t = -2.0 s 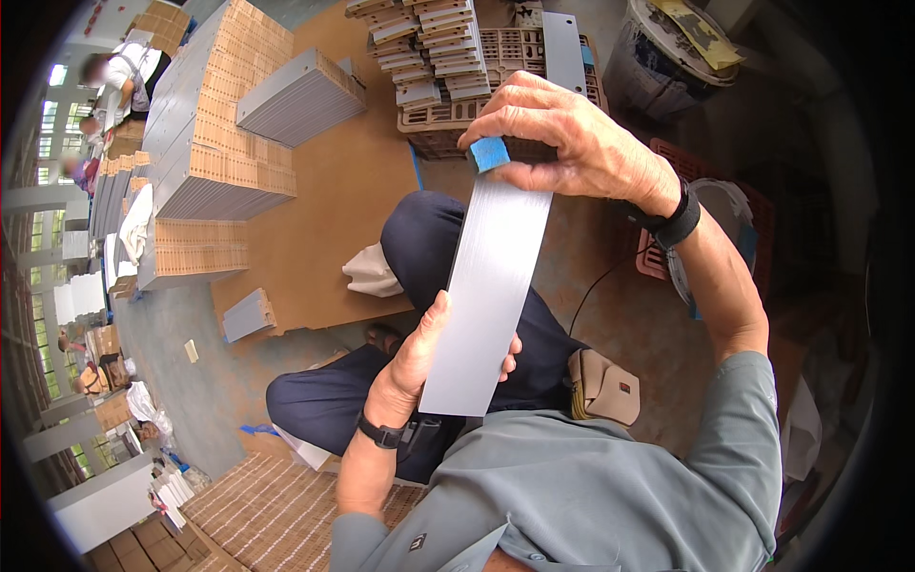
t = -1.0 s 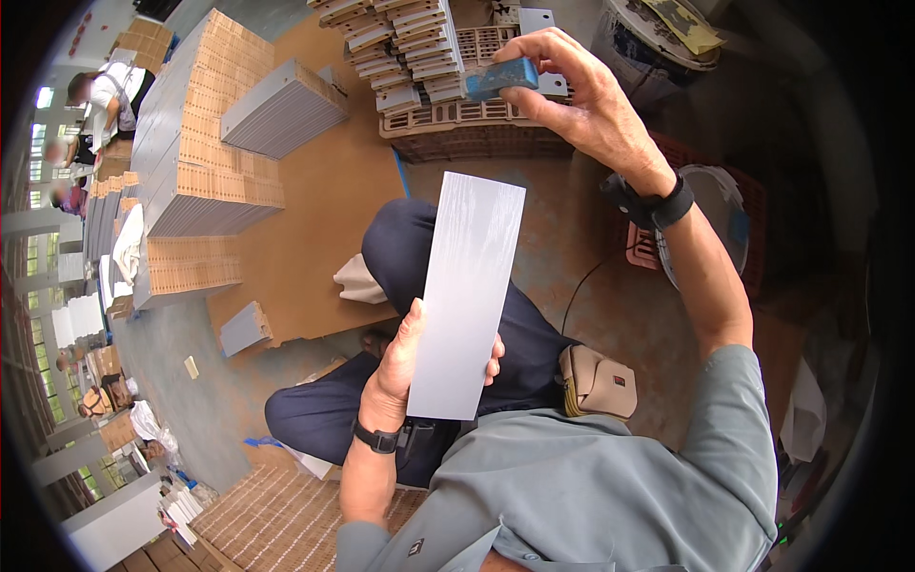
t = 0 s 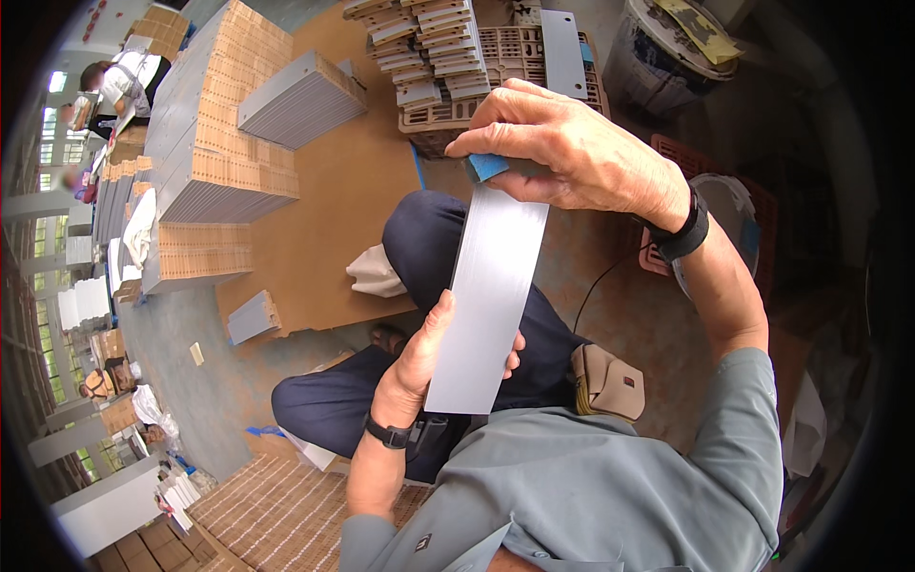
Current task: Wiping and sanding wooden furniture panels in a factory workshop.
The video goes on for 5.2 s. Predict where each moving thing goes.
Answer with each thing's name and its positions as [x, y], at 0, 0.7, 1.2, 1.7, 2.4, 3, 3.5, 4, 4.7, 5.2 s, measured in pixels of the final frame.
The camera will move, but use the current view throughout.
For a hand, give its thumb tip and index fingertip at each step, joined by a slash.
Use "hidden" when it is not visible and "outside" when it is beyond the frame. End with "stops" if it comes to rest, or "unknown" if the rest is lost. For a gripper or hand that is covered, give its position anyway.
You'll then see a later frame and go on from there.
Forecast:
grey wooden panel: [488, 296] [425, 275] [376, 248] [283, 291] [215, 372] [213, 416] outside outside hidden hidden
blue sanding block: [488, 164] [649, 113] [750, 242] hidden hidden hidden hidden hidden hidden hidden
white wiping cloth: [375, 272] [375, 272] [375, 272] [375, 272] [375, 272] [384, 258] [300, 309] [285, 313] [265, 310] [305, 256]
left hand: [440, 290]/[513, 308] [365, 287]/[459, 284] [328, 258]/[392, 213] [267, 309]/[297, 275] [264, 387]/[208, 418] [259, 429]/[216, 458] outside unknown
right hand: [508, 182]/[467, 145] [664, 133]/[666, 110] [738, 262]/[745, 254] [711, 145]/[712, 126] [351, 231]/[330, 211] [418, 260]/[405, 241] [295, 275]/[285, 269] [280, 289]/[269, 278] [266, 276]/[257, 270] [313, 219]/[313, 211]

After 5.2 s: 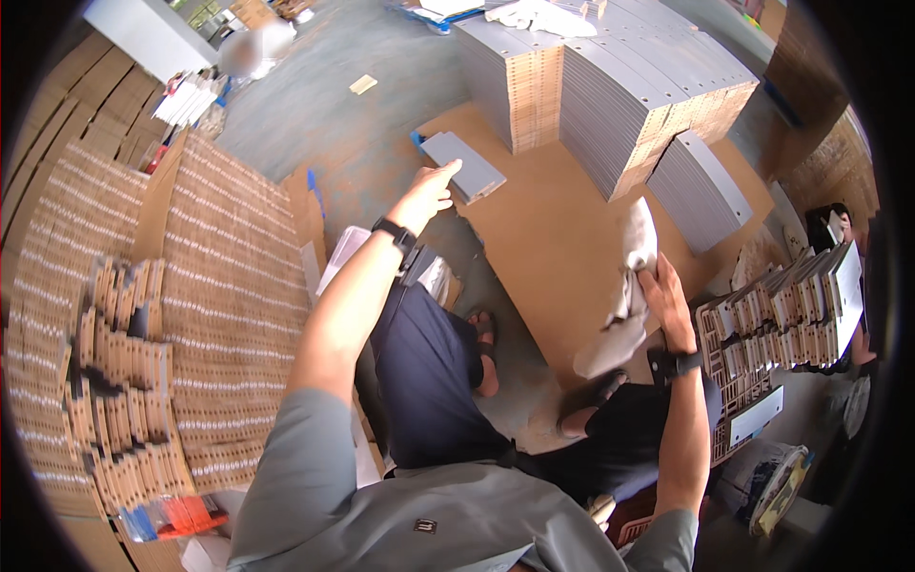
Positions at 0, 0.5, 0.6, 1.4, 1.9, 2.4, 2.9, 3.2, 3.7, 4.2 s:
white wiping cloth: [628, 289] [642, 309] [644, 305] [574, 285] [646, 324] [609, 355] [597, 350] [658, 278] [664, 247] [692, 227]
grey wooden panel: [466, 163] [463, 170] [466, 173] [612, 303] [599, 317] [624, 320] [629, 316] [613, 309] [640, 357] [641, 350]
left hand: [460, 158]/[447, 167] [475, 188]/[461, 198] [478, 191]/[461, 199] [573, 323]/[578, 315] [526, 349]/[535, 333] [559, 329]/[568, 321] [604, 324]/[589, 286] [562, 277]/[591, 285] [573, 318]/[600, 338] [561, 310]/[596, 331]
right hand: [647, 276]/[647, 268] [655, 301]/[658, 297] [656, 297]/[659, 293] [593, 293]/[600, 273] [680, 287]/[671, 295] [642, 291]/[629, 279] [636, 282]/[617, 281] [657, 297]/[653, 278] [677, 254]/[674, 249] [700, 259]/[707, 244]

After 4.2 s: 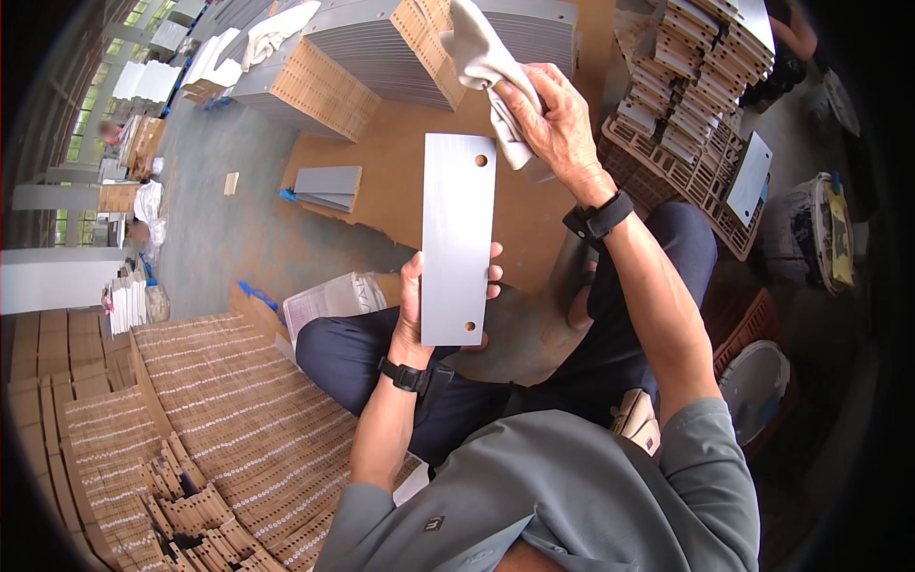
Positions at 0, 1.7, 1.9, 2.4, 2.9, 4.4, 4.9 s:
white wiping cloth: [489, 71] [483, 287] [480, 279] [499, 264] [471, 198] [517, 225] [438, 188]
grey wooden panel: [457, 239] [307, 325] [313, 323] [300, 310] stops
grey wooden panel: [327, 182] [327, 182] [327, 182] [327, 182] [318, 179] [464, 205] [444, 201]
left hand: [416, 251]/[480, 236] [302, 322]/[301, 322] [303, 301]/[292, 309] [360, 163]/[324, 193] [349, 202]/[309, 200] [399, 214]/[464, 214] [399, 208]/[457, 199]
right hand: [500, 92]/[503, 72] [493, 302]/[488, 286] [496, 296]/[493, 281] [508, 280]/[505, 262] [490, 222]/[485, 201] [492, 164]/[478, 164] [447, 220]/[449, 195]

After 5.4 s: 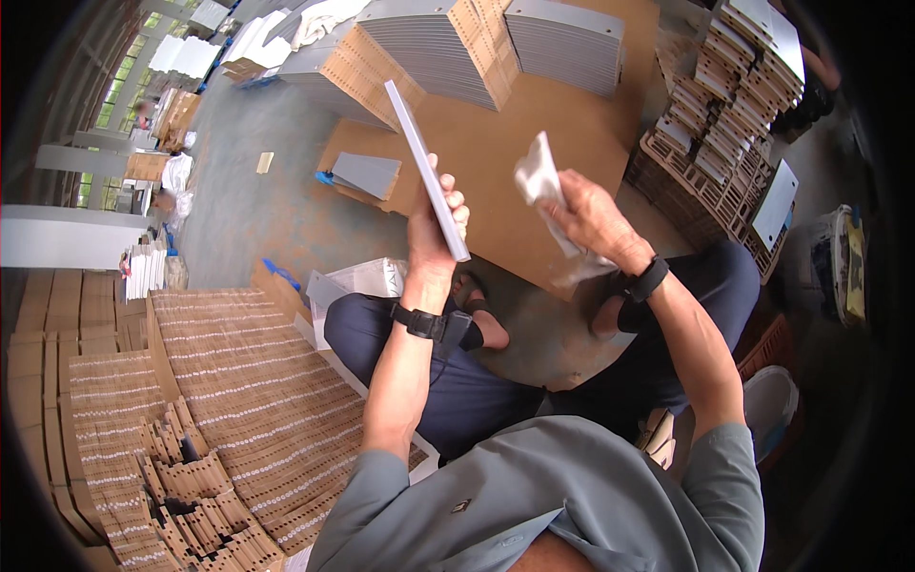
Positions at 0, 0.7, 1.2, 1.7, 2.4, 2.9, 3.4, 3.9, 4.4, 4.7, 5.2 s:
white wiping cloth: [548, 193] [556, 105] [581, 101] [502, 294] [543, 275] [544, 269] [546, 266] [515, 200] [522, 266] [550, 279] [470, 221]
grey wooden panel: [427, 172] [516, 220] [500, 215] [459, 207] [269, 259] [345, 297] [324, 287] stops
grey wooden panel: [366, 174] [366, 174] [366, 174] [366, 174] [366, 174] [366, 174] [360, 170] [350, 142] [506, 157] [515, 188] [529, 186]
left hand: [421, 179]/[435, 157] [473, 217]/[531, 219] [455, 206]/[518, 204] [426, 189]/[480, 181] [266, 257]/[270, 248] [337, 286]/[317, 295] [398, 176]/[364, 199] [383, 184]/[346, 178] [472, 261]/[432, 175] [437, 202]/[497, 221] [457, 219]/[506, 221]
right hand: [543, 210]/[553, 198] [547, 103]/[564, 104] [581, 87]/[589, 91] [502, 308]/[493, 303] [543, 287]/[540, 271] [543, 283]/[544, 268] [548, 280]/[548, 267] [516, 204]/[527, 193] [500, 195]/[489, 189] [519, 214]/[505, 213] [508, 266]/[476, 234]

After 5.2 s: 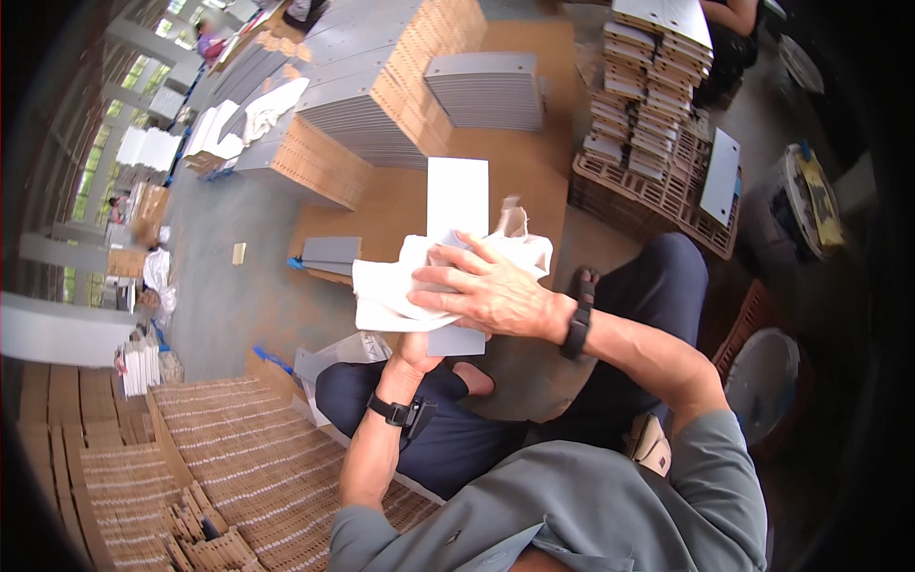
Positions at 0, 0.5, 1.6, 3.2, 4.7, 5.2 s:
white wiping cloth: [415, 286] [462, 137] [423, 286] [452, 295] [473, 206] [476, 228]
grey wooden panel: [457, 243] [458, 268] [383, 263] [388, 260] [323, 384] [308, 375]
left hand: [408, 285]/[455, 276] [415, 282]/[477, 286] [361, 273]/[402, 247] [367, 279]/[418, 255] [321, 386]/[316, 394] [346, 247]/[320, 273]
right hand: [459, 318]/[421, 297] [473, 173]/[477, 145] [449, 318]/[438, 293] [471, 319]/[470, 302] [468, 206]/[487, 194] [483, 238]/[489, 225]

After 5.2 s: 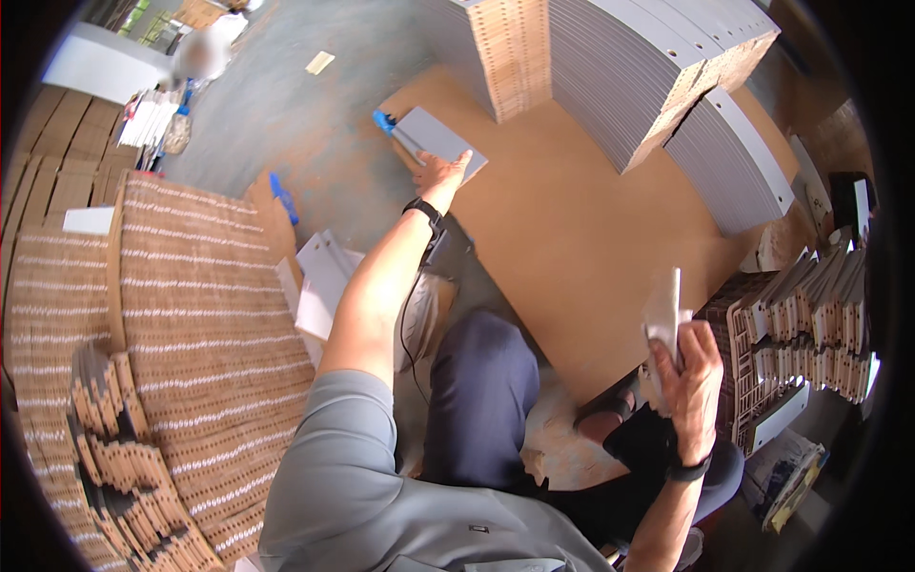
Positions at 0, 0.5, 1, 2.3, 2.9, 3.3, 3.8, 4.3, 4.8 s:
white wiping cloth: [663, 332] [674, 327] [703, 325] [613, 402] [609, 429] [524, 425] [720, 304] [705, 318] [686, 329]
grey wooden panel: [439, 143] [437, 137] [476, 157] [606, 294] [581, 326] [587, 303] [594, 397] [320, 259] [347, 286]
left hand: [469, 156]/[415, 156] [470, 166]/[422, 155] [443, 180]/[489, 181] [533, 362]/[584, 347] [524, 368]/[594, 377] [523, 376]/[575, 350] [522, 449]/[585, 443] [350, 284]/[309, 287] [372, 242]/[323, 238]
right hand: [660, 348]/[677, 346] [667, 361]/[684, 347] [680, 358]/[702, 352] [646, 336]/[637, 296] [630, 380]/[618, 326] [548, 445]/[544, 428] [732, 296]/[727, 275] [707, 318]/[703, 298] [689, 326]/[689, 308]

